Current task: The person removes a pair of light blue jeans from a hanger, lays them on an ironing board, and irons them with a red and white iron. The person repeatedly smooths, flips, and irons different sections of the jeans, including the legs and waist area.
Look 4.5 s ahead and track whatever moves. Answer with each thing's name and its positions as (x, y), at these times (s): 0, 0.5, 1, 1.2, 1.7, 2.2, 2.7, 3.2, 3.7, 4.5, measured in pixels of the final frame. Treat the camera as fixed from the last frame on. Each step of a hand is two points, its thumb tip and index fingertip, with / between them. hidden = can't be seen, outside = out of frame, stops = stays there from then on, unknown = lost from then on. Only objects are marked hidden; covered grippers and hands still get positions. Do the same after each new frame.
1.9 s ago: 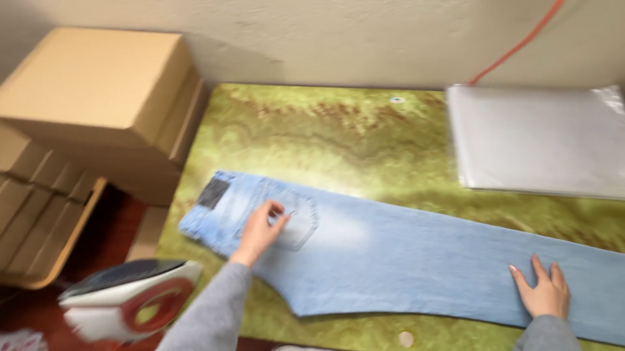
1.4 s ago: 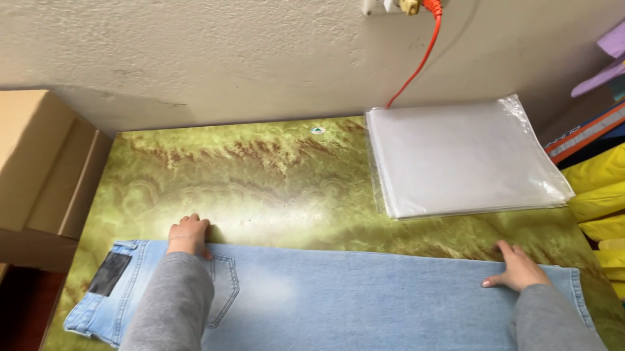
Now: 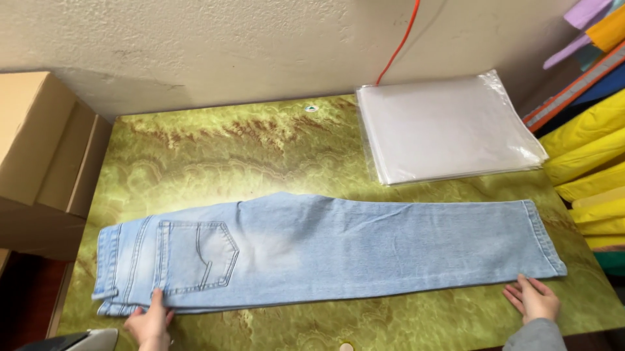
light blue jeans: (322, 252) (331, 240) (331, 255) (332, 262) (341, 254) (342, 257) (336, 248) stops
left hand: (157, 289)/(141, 310) (138, 273)/(137, 276) (144, 308)/(151, 306) (146, 323)/(134, 335) (143, 291)/(143, 310) (147, 303)/(142, 319) (320, 226)/(316, 203) (320, 223)/(311, 199) (364, 262)/(362, 231) (287, 235)/(281, 212)
right hand: (517, 276)/(525, 280) (506, 236)/(511, 249) (534, 248)/(530, 251) (531, 265)/(533, 276) (540, 276)/(544, 284) unknown

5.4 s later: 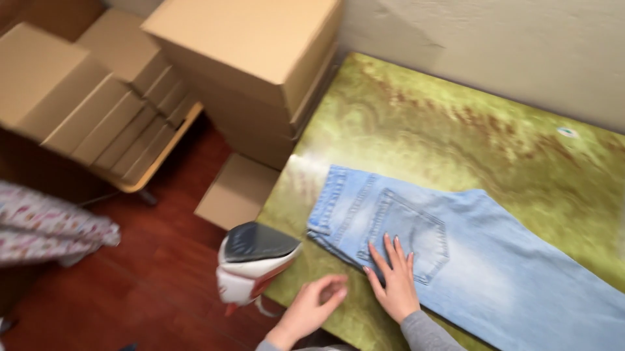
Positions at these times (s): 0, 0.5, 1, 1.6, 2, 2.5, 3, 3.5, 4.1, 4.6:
red and white iron: (252, 263) (255, 260) (316, 226) (351, 207) (426, 230) (515, 285) outside outside outside outside
left hand: (342, 290)/(344, 279) (266, 287)/(254, 278) (319, 237)/(322, 237) (337, 215)/(332, 205) (389, 231)/(374, 209) (479, 261)/(457, 239) (467, 272)/(458, 239) (455, 263)/(436, 234) outside outside
right hand: (369, 269)/(370, 243) (363, 264)/(364, 239) (308, 289)/(326, 268) (344, 211)/(354, 171) (419, 238)/(435, 207) (513, 283)/(531, 256) outside outside outside outside

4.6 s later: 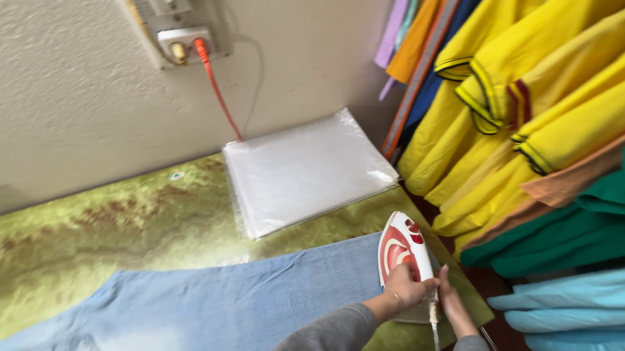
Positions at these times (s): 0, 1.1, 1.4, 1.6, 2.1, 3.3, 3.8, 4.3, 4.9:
red and white iron: (406, 263) (168, 340) outside outside outside outside outside (385, 309) (437, 299)
left hand: (437, 282)/(416, 279) outside/(179, 348) outside outside outside outside outside/(153, 348) outside/(138, 343) (300, 302)/(288, 281)
right hand: (445, 265)/(429, 277) (231, 302)/(242, 278) (235, 303)/(245, 275) (237, 301)/(248, 275) (247, 296)/(247, 277) outside outside (387, 306)/(391, 317) (438, 286)/(456, 284)

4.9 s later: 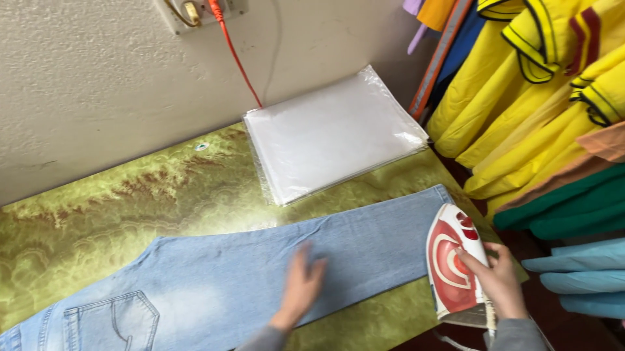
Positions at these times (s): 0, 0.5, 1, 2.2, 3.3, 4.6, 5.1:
light blue jeans: (239, 288) (239, 288) (239, 288) (239, 288) (239, 288) (251, 293) (236, 245)
red and white iron: (457, 263) (455, 257) (349, 283) outside outside outside outside
left hand: (319, 266)/(307, 246) (489, 265)/(476, 263) (382, 297)/(374, 289) outside outside outside (78, 256)/(54, 225)
right hand: (459, 251)/(478, 249) (512, 231)/(476, 239) (410, 258)/(390, 259) (240, 288)/(252, 264) (246, 283)/(258, 263) (360, 288)/(344, 276) (275, 164)/(271, 154)

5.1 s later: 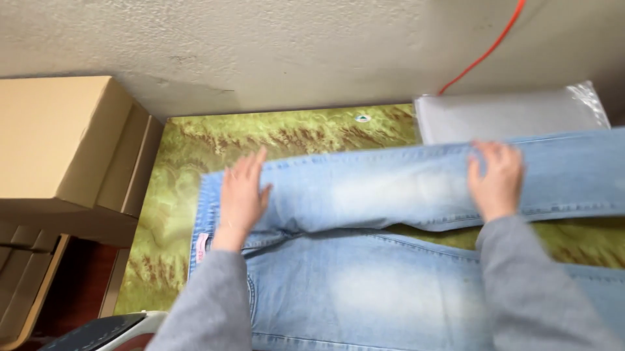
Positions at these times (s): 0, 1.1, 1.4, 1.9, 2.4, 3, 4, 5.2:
light blue jeans: (400, 229) (383, 255) (394, 282) (392, 326) (388, 315) (406, 313) (388, 290) (361, 259)
left hand: (266, 186)/(260, 152) (226, 300)/(228, 293) (193, 324)/(203, 305) outside (275, 284)/(252, 253) (319, 286)/(323, 270) (289, 285)/(285, 272) (263, 279)/(255, 272)
right hand: (472, 161)/(473, 149) (349, 273)/(368, 275) (411, 293)/(409, 280) (442, 328)/(432, 321) (330, 282)/(334, 270) (550, 283)/(537, 240) (533, 205)/(529, 198) (520, 215)/(528, 216)

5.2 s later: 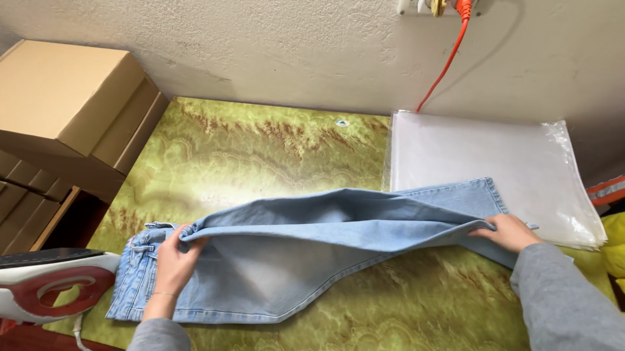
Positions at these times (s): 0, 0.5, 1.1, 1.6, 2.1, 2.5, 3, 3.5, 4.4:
light blue jeans: (312, 249) (349, 282) (344, 271) (340, 266) (338, 257) (333, 260) (330, 260) (332, 261) (325, 259)
left hand: (206, 236)/(203, 231) (198, 226)/(182, 232) (203, 287)/(207, 296) (172, 278)/(175, 281) (172, 254)/(172, 267) (163, 258)/(169, 266) (164, 265)/(169, 270) (168, 267)/(167, 277) (315, 280)/(299, 250)
right hand: (470, 234)/(479, 238) outside outside (532, 344)/outside (549, 340)/outside (549, 337)/outside (568, 349)/outside outside (493, 282)/(512, 268)

